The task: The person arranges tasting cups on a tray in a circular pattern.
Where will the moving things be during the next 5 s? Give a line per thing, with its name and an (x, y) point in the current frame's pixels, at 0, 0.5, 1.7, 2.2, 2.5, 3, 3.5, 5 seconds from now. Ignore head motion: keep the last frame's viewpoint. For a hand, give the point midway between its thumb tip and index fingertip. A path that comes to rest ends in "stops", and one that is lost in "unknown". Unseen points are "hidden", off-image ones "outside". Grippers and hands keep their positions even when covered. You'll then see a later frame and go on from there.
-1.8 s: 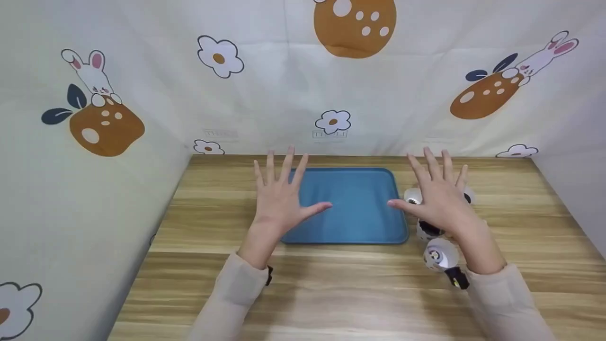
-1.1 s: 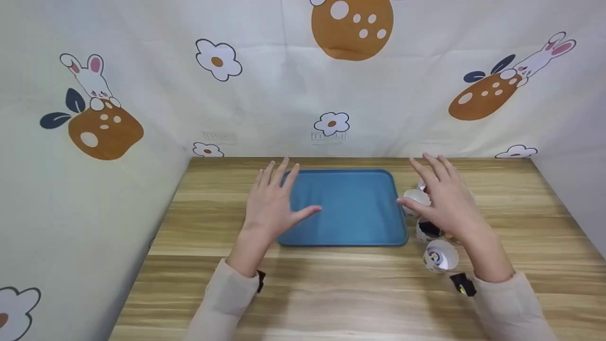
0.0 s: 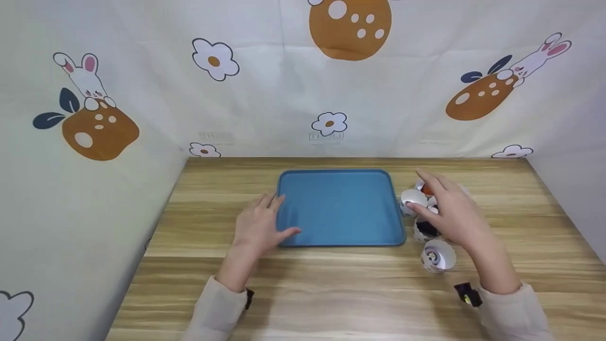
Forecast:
left hand: (288, 215) (285, 222) (280, 232) stops
right hand: (408, 189) (411, 194) (416, 199) (416, 200) (417, 203) (421, 215) (426, 225) (435, 248)

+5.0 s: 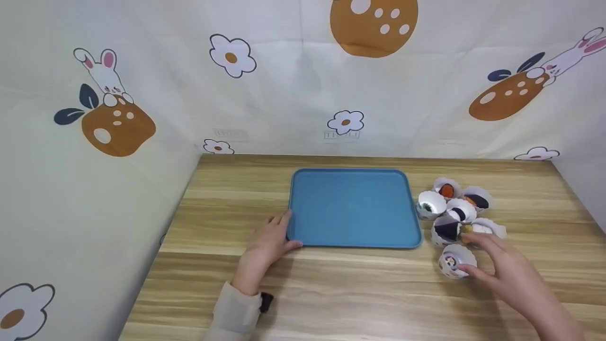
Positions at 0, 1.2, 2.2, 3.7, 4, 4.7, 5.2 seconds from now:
white paper cup with a round sushi roll: (456, 261) (455, 265) (453, 265) (441, 262) (431, 253) (406, 228) (392, 215)
right hand: (455, 253) (449, 265) (447, 267) (432, 263) (421, 254) (397, 231) (385, 216)

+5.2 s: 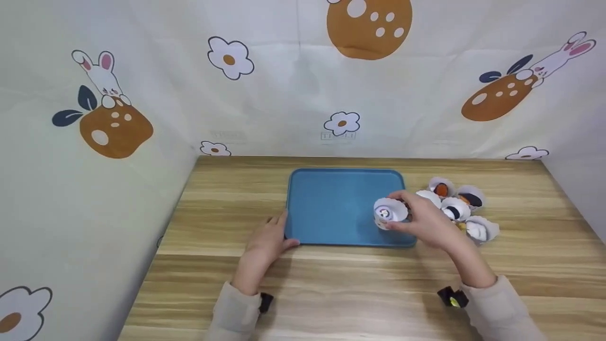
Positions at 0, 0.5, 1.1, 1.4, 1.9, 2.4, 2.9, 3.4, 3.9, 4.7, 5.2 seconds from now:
white paper cup with a round sushi roll: (389, 213) (379, 200) (364, 187) (359, 180) (354, 175) stops
right hand: (381, 215) (372, 201) (358, 188) (353, 181) (349, 176) (347, 173) (346, 176) (345, 177) (347, 176) (354, 173) (362, 171)

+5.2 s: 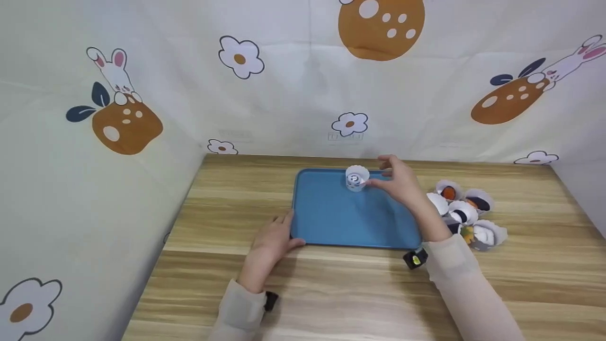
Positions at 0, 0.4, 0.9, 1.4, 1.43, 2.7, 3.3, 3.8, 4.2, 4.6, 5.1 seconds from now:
right hand: (370, 172) (375, 174) (383, 180) (397, 185) (398, 185) (463, 187) (484, 203) (487, 217) (485, 223) (480, 226) (479, 233)

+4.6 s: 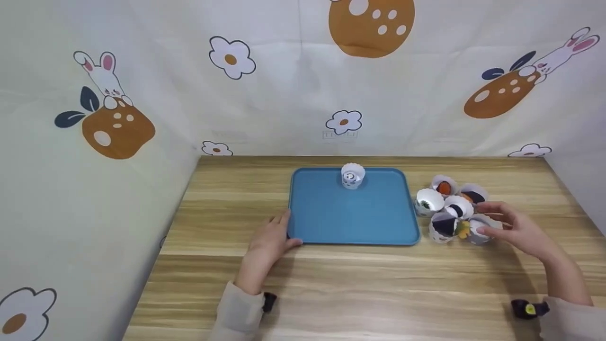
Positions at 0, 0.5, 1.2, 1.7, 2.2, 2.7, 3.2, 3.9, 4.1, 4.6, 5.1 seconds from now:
white paper cup with a white sushi piece: (482, 228) (482, 228) (484, 229) (485, 229) (485, 231) (489, 231) (492, 229) (496, 222) (496, 217) (477, 212) (454, 205)
right hand: (476, 221) (475, 227) (476, 230) (476, 231) (478, 232) (483, 232) (487, 230) (491, 223) (491, 219) (472, 214) (447, 208)

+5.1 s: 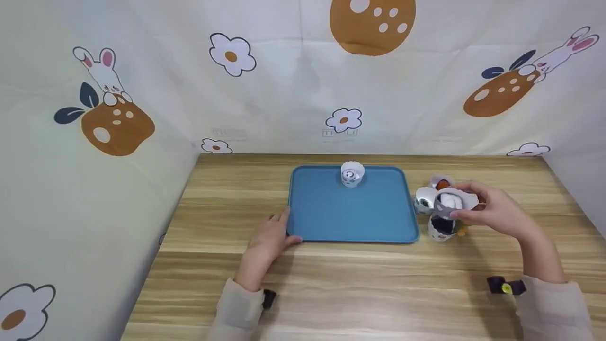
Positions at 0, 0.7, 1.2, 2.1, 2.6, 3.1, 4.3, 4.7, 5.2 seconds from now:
white paper cup with a white sushi piece: (454, 203) (429, 197) (413, 195) (394, 188) (385, 186) (379, 184) stops
right hand: (446, 206) (422, 200) (405, 196) (388, 189) (379, 187) (374, 185) stops

